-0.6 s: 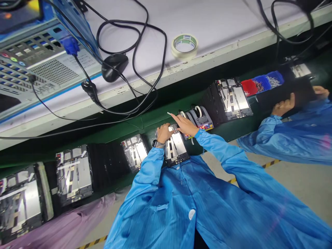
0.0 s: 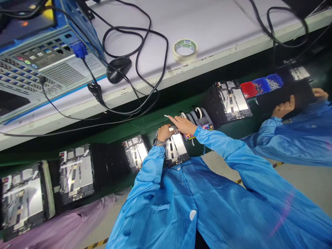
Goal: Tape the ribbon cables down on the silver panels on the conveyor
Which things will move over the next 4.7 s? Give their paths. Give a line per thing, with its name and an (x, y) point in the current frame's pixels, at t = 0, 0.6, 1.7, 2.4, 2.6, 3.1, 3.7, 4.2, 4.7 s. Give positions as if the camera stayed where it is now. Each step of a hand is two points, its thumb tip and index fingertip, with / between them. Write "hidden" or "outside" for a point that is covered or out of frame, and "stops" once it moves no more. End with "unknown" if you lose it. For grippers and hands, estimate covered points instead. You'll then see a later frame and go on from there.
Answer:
thin white stick tool: (168, 117) (175, 112) (170, 119) (169, 119) (172, 116) (176, 115) (177, 118) (158, 129) (157, 127)
left hand: (177, 130)/(172, 125) (176, 133)/(172, 126) (175, 133)/(171, 127) (176, 133)/(172, 127) (177, 133)/(171, 128) (176, 133)/(171, 127) (172, 130)/(169, 124) (158, 141)/(155, 137) (160, 139)/(157, 136)
right hand: (177, 128)/(169, 116) (179, 124)/(173, 113) (175, 131)/(170, 119) (175, 131)/(169, 118) (176, 132)/(172, 116) (176, 130)/(175, 114) (176, 132)/(175, 118) (165, 137)/(158, 129) (165, 135)/(156, 128)

